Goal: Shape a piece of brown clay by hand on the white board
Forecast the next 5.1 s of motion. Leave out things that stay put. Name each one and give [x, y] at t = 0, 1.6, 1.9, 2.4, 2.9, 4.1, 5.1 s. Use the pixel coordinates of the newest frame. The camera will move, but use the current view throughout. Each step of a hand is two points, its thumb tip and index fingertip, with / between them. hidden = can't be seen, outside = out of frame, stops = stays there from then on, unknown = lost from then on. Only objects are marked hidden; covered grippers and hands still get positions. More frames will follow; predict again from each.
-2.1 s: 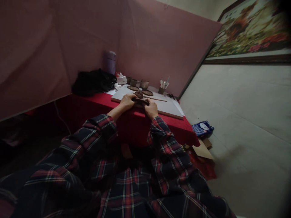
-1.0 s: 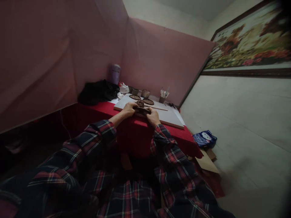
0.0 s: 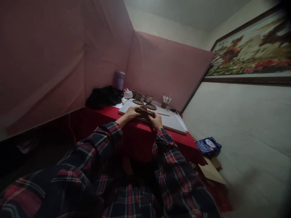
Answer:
left hand: [141, 115]/[144, 111] [146, 114]/[147, 113] [147, 116]/[149, 113] [147, 116]/[148, 112] [146, 116]/[147, 111] [146, 118]/[148, 114] [146, 119]/[148, 116]

